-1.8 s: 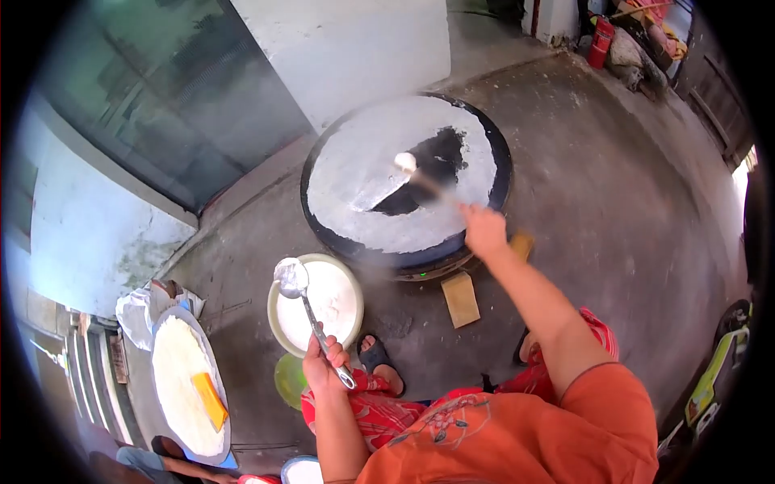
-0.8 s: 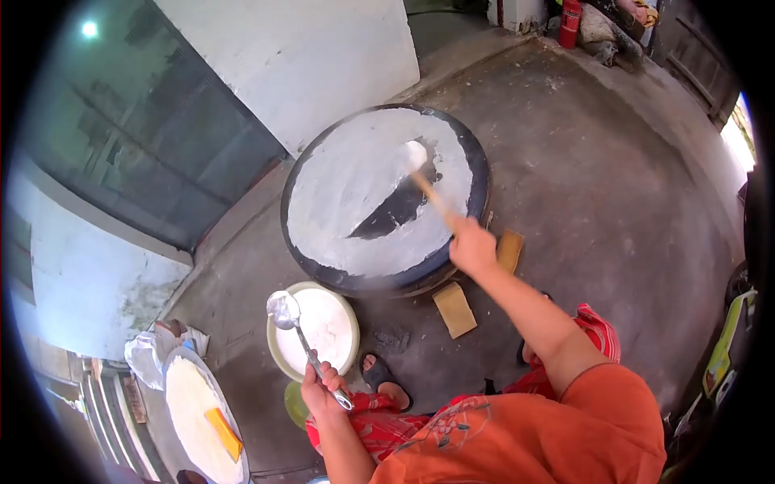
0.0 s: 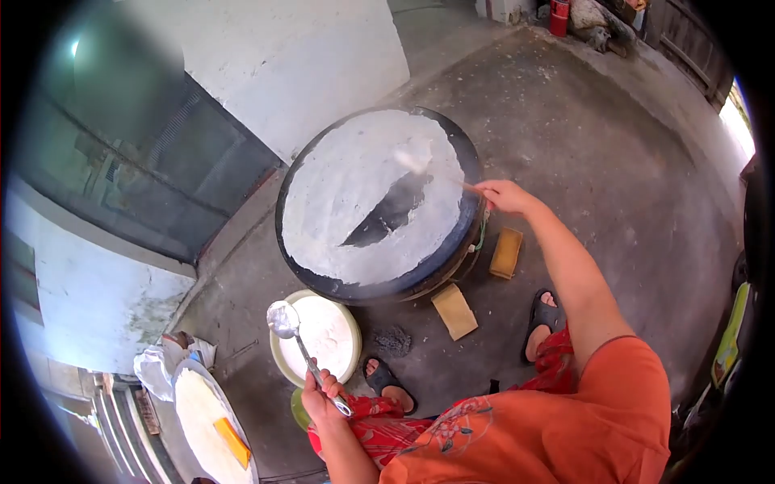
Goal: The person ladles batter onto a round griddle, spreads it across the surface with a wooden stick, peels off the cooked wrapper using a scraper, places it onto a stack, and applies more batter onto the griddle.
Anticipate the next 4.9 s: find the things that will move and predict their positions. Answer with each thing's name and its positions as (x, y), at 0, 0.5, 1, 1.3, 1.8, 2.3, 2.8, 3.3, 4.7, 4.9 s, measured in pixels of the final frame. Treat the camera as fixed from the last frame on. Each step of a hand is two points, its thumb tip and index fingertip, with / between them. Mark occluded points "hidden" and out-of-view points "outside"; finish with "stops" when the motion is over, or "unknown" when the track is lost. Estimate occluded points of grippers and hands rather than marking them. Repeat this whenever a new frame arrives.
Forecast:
wooden spreading stick: (446, 179) (446, 188) (425, 223) (380, 256) (401, 257) (429, 240) (449, 226) (469, 207) (393, 291) (379, 275)
metal ladle: (305, 352) (306, 352) (303, 358) (302, 358) (303, 360) (305, 359) (307, 359) (311, 354) (364, 314) (342, 315)
left hand: (308, 373)/(312, 361) (308, 373)/(312, 361) (305, 378)/(310, 368) (304, 379)/(309, 369) (305, 381)/(310, 371) (307, 379)/(312, 369) (308, 378)/(313, 367) (311, 375)/(317, 365) (364, 328)/(372, 320) (331, 347)/(341, 334)
right hand: (486, 190)/(478, 187) (476, 213)/(468, 208) (458, 243)/(451, 235) (427, 264)/(419, 256) (447, 292)/(434, 272) (464, 280)/(455, 259) (485, 264)/(483, 249) (498, 244)/(493, 235) (429, 321)/(421, 311) (428, 314)/(420, 297)

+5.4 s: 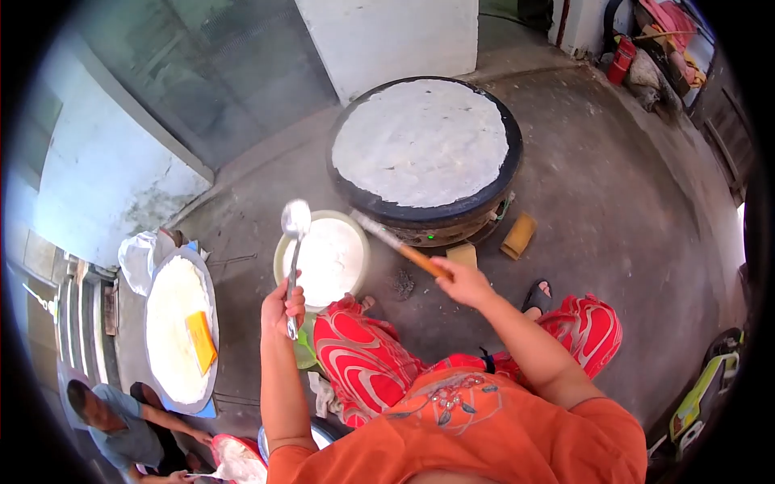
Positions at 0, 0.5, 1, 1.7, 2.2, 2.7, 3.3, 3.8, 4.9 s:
wooden spreading stick: (403, 248) (466, 182) (491, 162) (481, 139) (486, 160) (500, 163) (443, 195) (414, 193) (424, 169)
metal ladle: (293, 266) (326, 298) stops
left hand: (285, 279)/(298, 271) (296, 285)/(301, 286) (369, 204)/(372, 198) (388, 201)/(396, 198) (390, 204)/(398, 200) (391, 205)/(400, 201) (397, 208)/(404, 204) (395, 210)/(403, 205) (403, 214)/(409, 208)
right hand: (439, 281)/(433, 262) (487, 252)/(494, 216) (505, 206)/(505, 184) (495, 168)/(491, 155) (514, 186)/(509, 178) (520, 207)/(516, 194) (481, 228)/(474, 217) (455, 233)/(446, 215) (451, 200)/(447, 191)

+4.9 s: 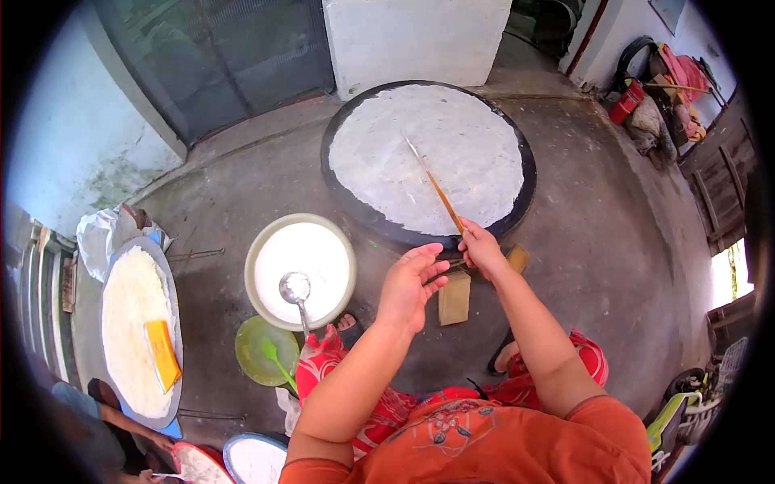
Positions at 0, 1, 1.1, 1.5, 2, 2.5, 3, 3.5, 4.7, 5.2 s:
wooden spreading stick: (438, 191) (476, 165) (476, 167) (504, 194) (470, 150) (457, 123) (452, 129) (472, 144) (401, 158) (345, 254)
left hand: (431, 256)/(436, 247) (436, 254)/(442, 247) (437, 255)/(443, 247) (439, 256)/(445, 250) (443, 254)/(449, 249) (444, 255)/(451, 249) (441, 258)/(449, 252) (441, 258)/(447, 252) stops
right hand: (465, 232)/(460, 219) (494, 209)/(492, 196) (490, 210)/(488, 196) (515, 225)/(510, 213) (487, 169)/(481, 162) (470, 146)/(470, 147) (471, 156)/(471, 152) (488, 161)/(481, 154) (429, 195)/(425, 179) (379, 275)/(371, 264)

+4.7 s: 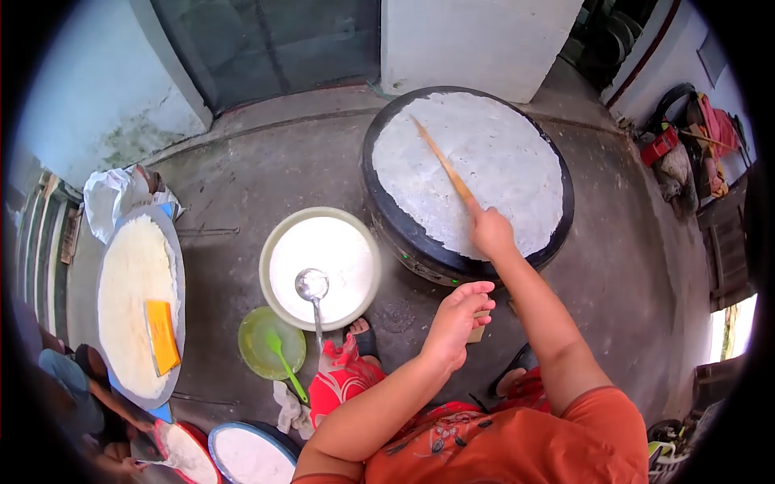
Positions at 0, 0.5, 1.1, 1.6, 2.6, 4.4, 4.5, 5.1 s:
wooden spreading stick: (448, 169) (372, 261) (347, 262) stops
yellow scraper: (161, 338) (161, 338) (161, 338) (161, 338) (348, 319) hidden hidden (506, 242)
left hand: (483, 297)/(491, 287) (487, 298)/(492, 290) (482, 300)/(488, 290) (212, 302)/(196, 290) (313, 365)/(318, 349) unknown
right hand: (475, 217)/(473, 199) (412, 292)/(404, 279) (427, 347)/(427, 341) (450, 366)/(449, 365) (455, 364)/(463, 335) unknown

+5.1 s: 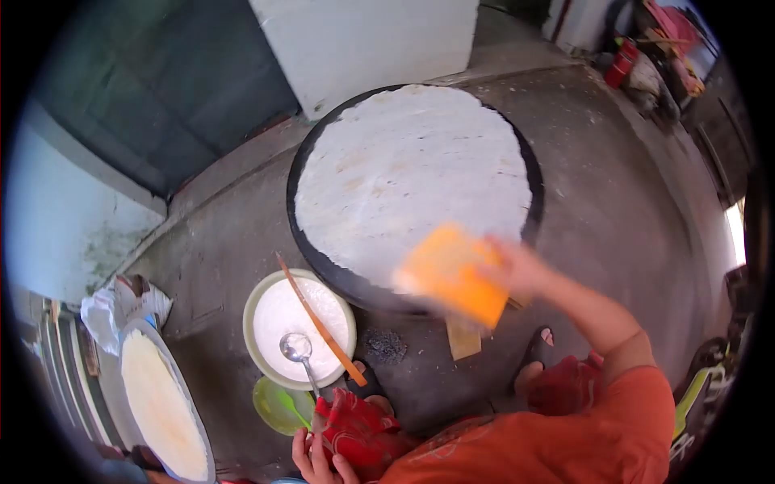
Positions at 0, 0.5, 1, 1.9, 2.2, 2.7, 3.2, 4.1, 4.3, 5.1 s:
yellow scraper: (454, 276) (531, 254) (478, 384) (486, 384) (497, 373) (486, 384) (188, 364) (288, 390) (361, 358) (348, 322)
thin round wrapper: (412, 191) (412, 191) (412, 191) (420, 202) (406, 208) (259, 236) (163, 317) (165, 407) (163, 406) (170, 405)
left hand: (336, 453)/(318, 436) (340, 461)/(328, 447) (406, 343)/(401, 309) (424, 322)/(422, 305) (348, 282)/(328, 284) (99, 332)/(92, 330) (74, 406)/(74, 403) (191, 467)/(185, 463) (195, 464)/(192, 462) (228, 458)/(216, 451)
right hand: (483, 276)/(483, 252) (535, 259)/(552, 243) (492, 389)/(496, 359) (507, 396)/(506, 372) (532, 373)/(524, 353) (507, 301)/(537, 217) (102, 304)/(107, 298) (244, 356)/(211, 327) (324, 322)/(300, 292) (357, 319)/(349, 327)

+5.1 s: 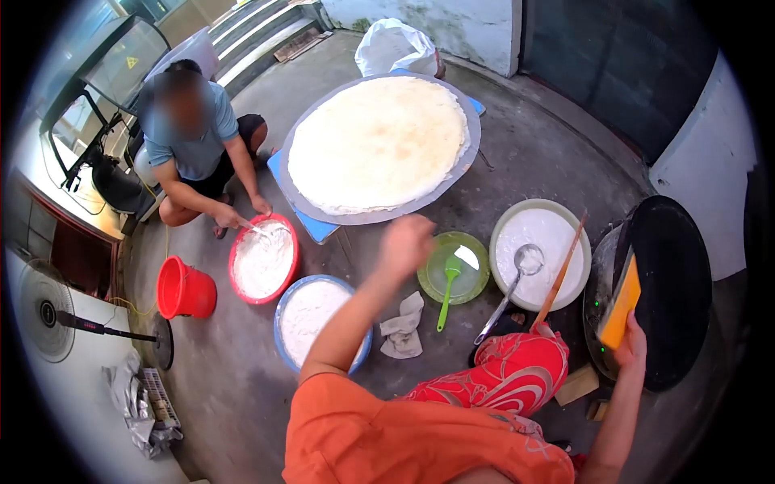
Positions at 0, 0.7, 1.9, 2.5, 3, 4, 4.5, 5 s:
wooden spreading stick: (561, 275) (561, 275) (534, 258) (517, 254) (512, 259) (523, 269) (542, 294) (648, 336)
metal ladle: (507, 294) (507, 294) (507, 294) (507, 294) (507, 294) (507, 294) (508, 296) (520, 276)
yellow scraper: (621, 302) (403, 147) (403, 162) stops
green plastic brush: (447, 293) (447, 293) (460, 283) (469, 285) (464, 283) (453, 281) (452, 292) (452, 292)
left hand: (429, 243)/(430, 227) (393, 165)/(399, 165) (448, 311)/(445, 313) (453, 310)/(451, 311) (451, 311)/(449, 310) (447, 306)/(445, 310) (494, 313)/(494, 317) (510, 297)/(505, 301)
right hand: (632, 308)/(618, 304) (572, 323)/(567, 324) (536, 307)/(534, 295) (530, 302)/(529, 292) (529, 304)/(522, 296) (545, 310)/(542, 300) (582, 359)/(578, 356) (610, 412)/(607, 407)

